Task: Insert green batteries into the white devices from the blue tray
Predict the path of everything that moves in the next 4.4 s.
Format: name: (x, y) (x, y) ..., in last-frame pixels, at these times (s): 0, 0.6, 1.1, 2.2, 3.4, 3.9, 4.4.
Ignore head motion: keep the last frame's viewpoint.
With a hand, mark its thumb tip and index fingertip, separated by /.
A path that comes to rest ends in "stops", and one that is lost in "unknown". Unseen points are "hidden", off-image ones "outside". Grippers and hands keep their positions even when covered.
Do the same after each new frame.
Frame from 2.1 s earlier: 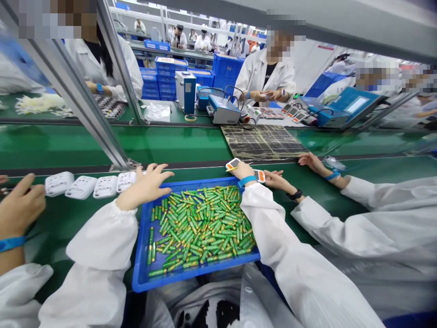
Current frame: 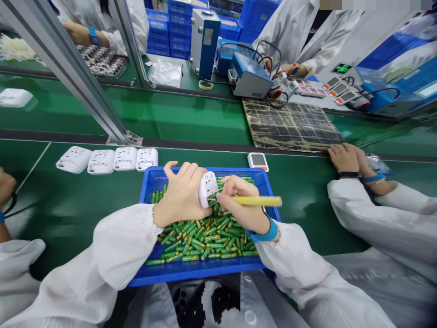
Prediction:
white device with orange-trimmed screen: (208, 190) (206, 185) (206, 184) (208, 186) (173, 159) stops
white device with orange-trimmed screen: (258, 162) (258, 162) (258, 162) (258, 162) (254, 145) (222, 188) (214, 188)
yellow-handled screwdriver: (251, 200) (266, 181) (264, 186) (247, 187) (260, 148) (256, 187) (258, 186)
left hand: (208, 201)/(207, 178) (208, 200)/(204, 173) (210, 200)/(205, 172) (207, 197)/(208, 174) (170, 148)/(157, 123) (227, 216)/(215, 166) (216, 210)/(214, 165)
right hand: (217, 195)/(231, 202) (233, 182)/(247, 187) (229, 182)/(243, 186) (228, 183)/(239, 186) (245, 151)/(255, 147) (231, 167)/(207, 169) (245, 167)/(227, 173)

